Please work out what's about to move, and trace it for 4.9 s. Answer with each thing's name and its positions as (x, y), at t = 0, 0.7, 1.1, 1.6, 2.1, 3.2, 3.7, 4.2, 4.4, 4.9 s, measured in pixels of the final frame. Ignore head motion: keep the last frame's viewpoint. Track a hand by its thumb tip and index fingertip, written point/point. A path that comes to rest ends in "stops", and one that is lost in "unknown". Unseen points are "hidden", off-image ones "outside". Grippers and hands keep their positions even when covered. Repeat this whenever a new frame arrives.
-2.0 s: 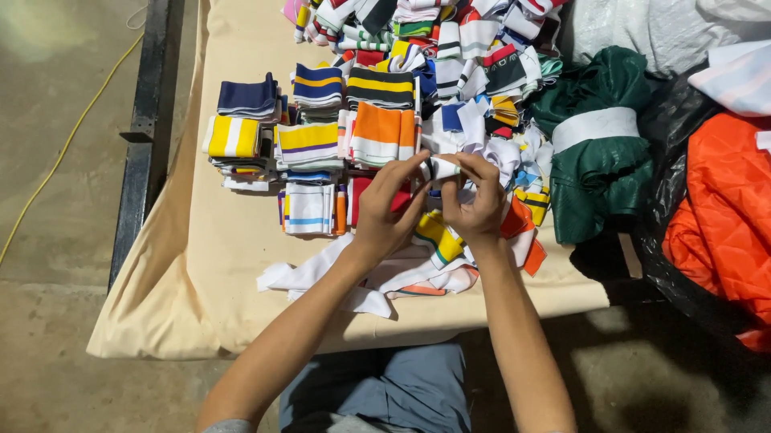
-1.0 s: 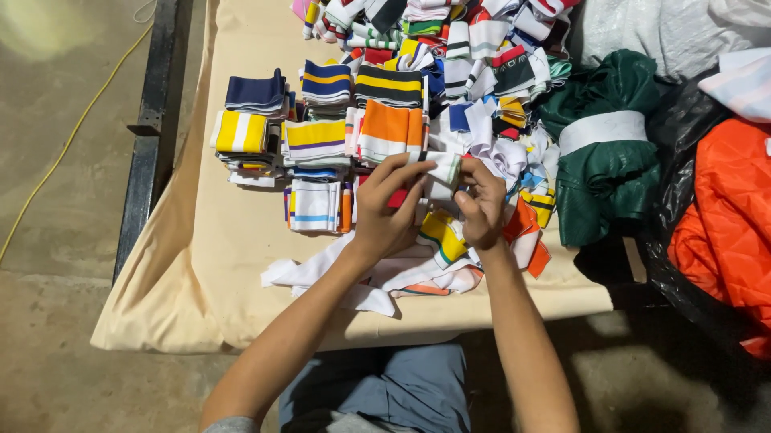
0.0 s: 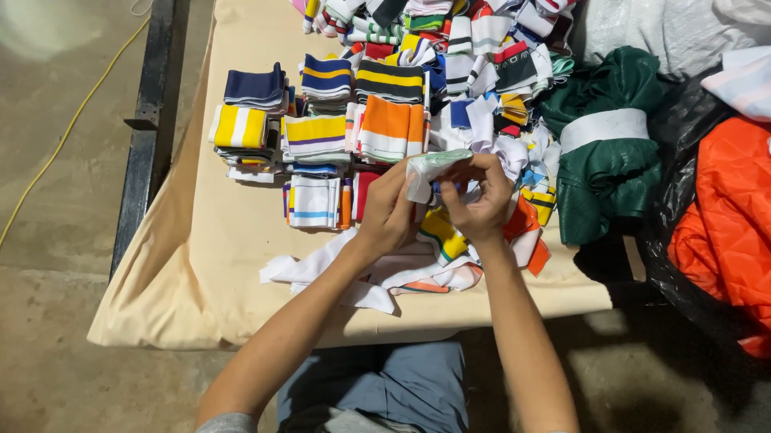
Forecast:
white fabric band with black stripe: (430, 170) (447, 161) (438, 184) (447, 179) (443, 182) (424, 223) (399, 247) (396, 239) stops
left hand: (412, 175)/(440, 163) (433, 195)/(441, 162) (437, 202)/(443, 169) (431, 185)/(431, 160) (414, 200)/(405, 175) (339, 270)/(334, 241) (383, 257)/(380, 226) (357, 237)/(375, 230) (356, 236)/(372, 228) (354, 232)/(369, 223)
right hand: (441, 173)/(454, 167) (453, 168)/(455, 162) (465, 176)/(457, 161) (470, 161)/(469, 152) (499, 147)/(490, 131) (521, 164)/(536, 145) (402, 224)/(406, 209) (382, 276)/(368, 264) (372, 295)/(362, 269) (388, 267)/(376, 264)

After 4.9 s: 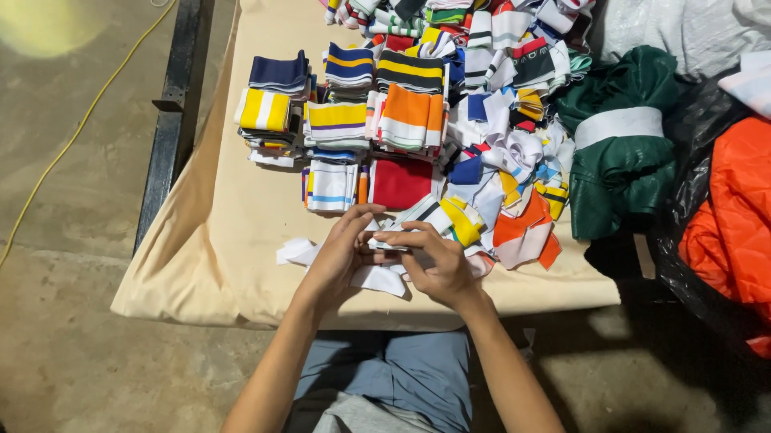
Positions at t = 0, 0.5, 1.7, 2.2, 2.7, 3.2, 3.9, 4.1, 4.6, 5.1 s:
white fabric band with black stripe: (406, 223) (388, 234) (367, 236) (372, 228) (358, 226) (350, 228) (366, 226) (353, 233) (331, 187) (330, 185)
left hand: (369, 214)/(383, 208) (380, 219)/(387, 193) (363, 206)/(386, 191) (382, 211)/(391, 183) (348, 206)/(367, 189) (337, 201)/(354, 184) (345, 219)/(343, 206) (334, 221)/(331, 215) (310, 176)/(304, 171) (312, 186)/(308, 176)
right hand: (401, 247)/(391, 243) (392, 274)/(387, 261) (380, 227)/(377, 221) (379, 215)/(384, 211) (363, 228)/(374, 205) (359, 224)/(365, 226) (383, 216)/(389, 213) (369, 227)/(376, 219) (346, 179)/(359, 164) (338, 195)/(342, 185)

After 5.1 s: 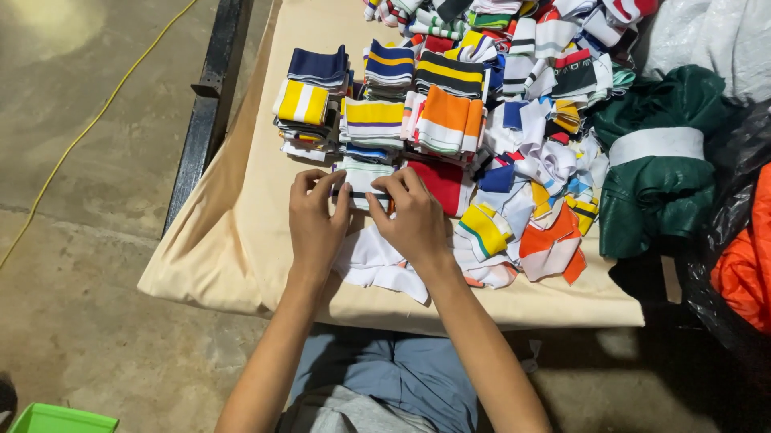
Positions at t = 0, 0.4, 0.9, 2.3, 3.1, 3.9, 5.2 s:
bunch of orange, yellow and white fabric scraps: (532, 229) (532, 229) (529, 236) (519, 240) (501, 245) (520, 248) (543, 229)
left hand: (344, 184)/(341, 174) (352, 185)/(347, 178) (489, 277)/(490, 243) (515, 272)/(503, 240) (474, 244)/(481, 218) (504, 261)/(512, 238) (543, 224)/(556, 175)
right hand: (369, 196)/(374, 186) (414, 203)/(417, 204) (498, 256)/(516, 217) (508, 255)/(522, 234) (521, 244)/(528, 223) (533, 248)/(534, 232) (572, 99)/(575, 99)

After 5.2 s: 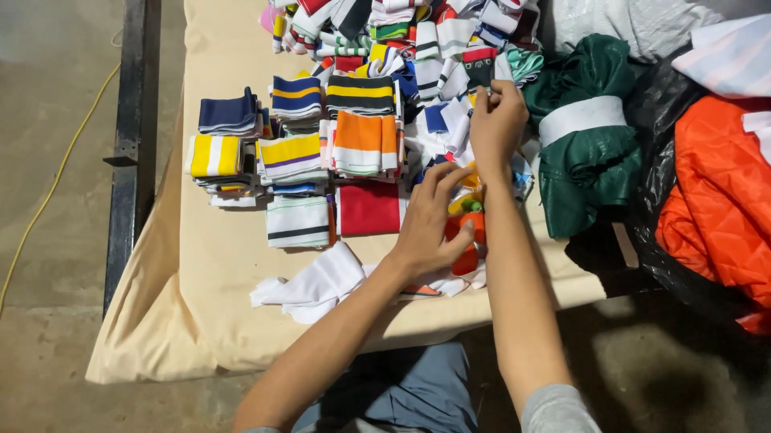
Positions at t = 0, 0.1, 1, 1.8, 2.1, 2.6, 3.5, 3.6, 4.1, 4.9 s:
red and black patterned fabric band: (479, 67) (488, 71) (364, 267) (372, 245) (391, 254) (409, 253) (418, 229) (419, 226) (425, 224) (361, 263)
left hand: (469, 222)/(469, 171) (470, 211)/(468, 172) (368, 254)/(361, 261) (364, 253)/(364, 232) (379, 263)/(368, 230) (387, 270)/(380, 262) (388, 260)/(385, 293) (367, 247)/(366, 291) (382, 266)/(375, 256) (328, 238)/(348, 222)
right hand: (482, 88)/(486, 87) (495, 89)/(496, 88) (367, 277)/(372, 243) (376, 257)/(370, 251) (402, 250)/(390, 256) (444, 230)/(435, 228) (476, 180)/(466, 178) (472, 180)/(463, 179) (479, 184)/(468, 181) (357, 277)/(345, 273)

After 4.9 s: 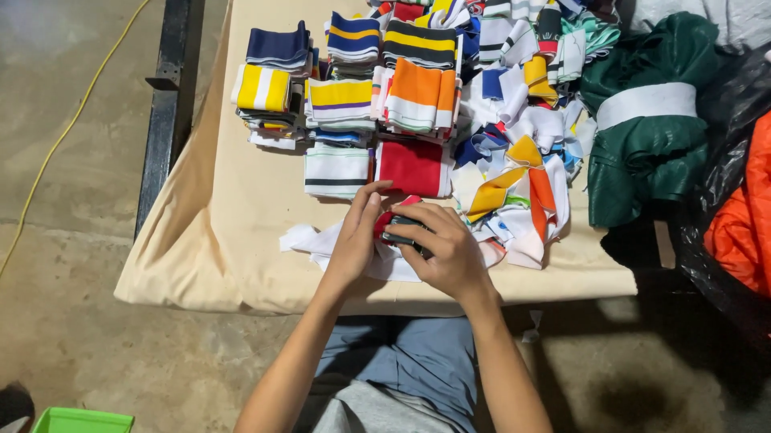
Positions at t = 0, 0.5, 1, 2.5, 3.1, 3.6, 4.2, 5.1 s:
red and black patterned fabric band: (402, 224) (400, 221) (439, 230) (411, 220) (416, 220) (344, 175) (331, 170) (332, 171)
left hand: (372, 193)/(391, 182) (388, 211)/(379, 180) (424, 242)/(413, 177) (401, 211)/(409, 199) (418, 218)/(414, 205) (342, 167)/(333, 166) (321, 162)/(303, 152) (320, 162)/(305, 155)
right hand: (396, 237)/(386, 231) (442, 219)/(428, 230) (418, 217)/(415, 232) (421, 232)/(410, 216) (430, 211)/(433, 214) (354, 179)/(358, 166) (343, 163)/(342, 160) (342, 176)/(346, 172)

